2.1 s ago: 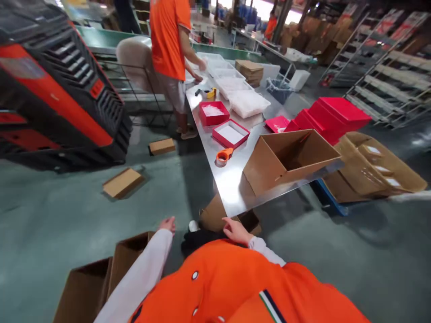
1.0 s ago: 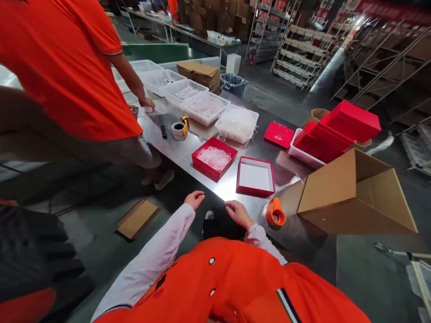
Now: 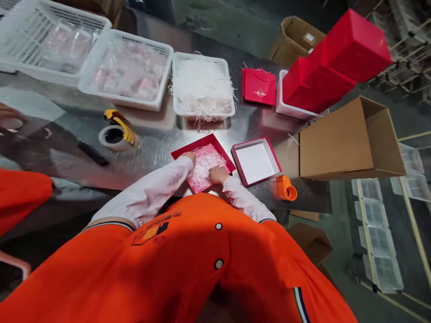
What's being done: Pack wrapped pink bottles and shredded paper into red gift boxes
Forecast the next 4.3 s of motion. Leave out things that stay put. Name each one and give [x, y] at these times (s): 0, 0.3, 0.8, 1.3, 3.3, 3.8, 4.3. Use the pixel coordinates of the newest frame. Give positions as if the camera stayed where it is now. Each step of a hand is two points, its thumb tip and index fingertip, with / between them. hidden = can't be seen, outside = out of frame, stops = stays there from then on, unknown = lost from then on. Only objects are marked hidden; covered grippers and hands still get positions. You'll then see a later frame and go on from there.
left hand: [196, 161]/[195, 156] [194, 153]/[198, 150] [187, 141]/[188, 142] [163, 100]/[156, 94] unknown
right hand: [205, 174]/[208, 175] [210, 175]/[206, 173] [216, 124]/[212, 122] [221, 124]/[221, 122] unknown

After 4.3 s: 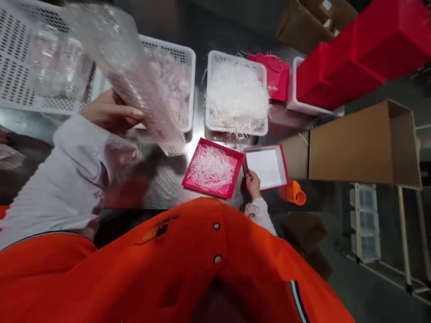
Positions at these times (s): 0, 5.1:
right hand: [247, 173]/[245, 170] [217, 161]/[215, 156]

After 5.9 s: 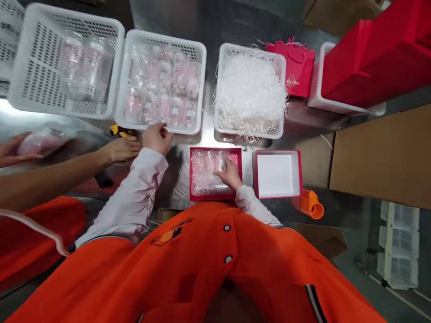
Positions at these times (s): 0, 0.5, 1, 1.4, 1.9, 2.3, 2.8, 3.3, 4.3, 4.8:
small bubble-wrapped pink bottle: [135, 104] [139, 97] [143, 91] [225, 156] [228, 158] [229, 159] [218, 163] [228, 162] stops
right hand: [215, 169]/[221, 156] [217, 175]/[222, 161] [226, 179]/[224, 171] [247, 172]/[244, 168] [240, 179]/[239, 170] [240, 173]/[243, 164] [221, 168]/[221, 160] [217, 184]/[215, 175] [213, 150]/[213, 146] [204, 149]/[203, 146]

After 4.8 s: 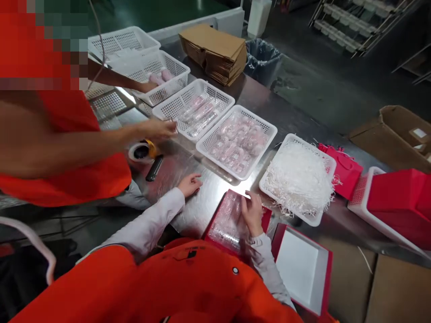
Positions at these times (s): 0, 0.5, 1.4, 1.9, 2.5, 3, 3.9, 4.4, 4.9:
left hand: [205, 183]/[202, 177] [181, 196]/[171, 185] [208, 186]/[212, 173] [202, 192]/[196, 175] [204, 192]/[200, 176] [204, 163]/[195, 145] [207, 189]/[209, 178] [215, 216]/[215, 201] [245, 263]/[252, 242]
right hand: [245, 198]/[244, 194] [213, 188]/[212, 183] [212, 200]/[212, 200] [218, 201]/[219, 201] [215, 203]/[215, 202] [214, 203]/[212, 203] [212, 201]/[211, 197] [235, 290]/[230, 288] outside

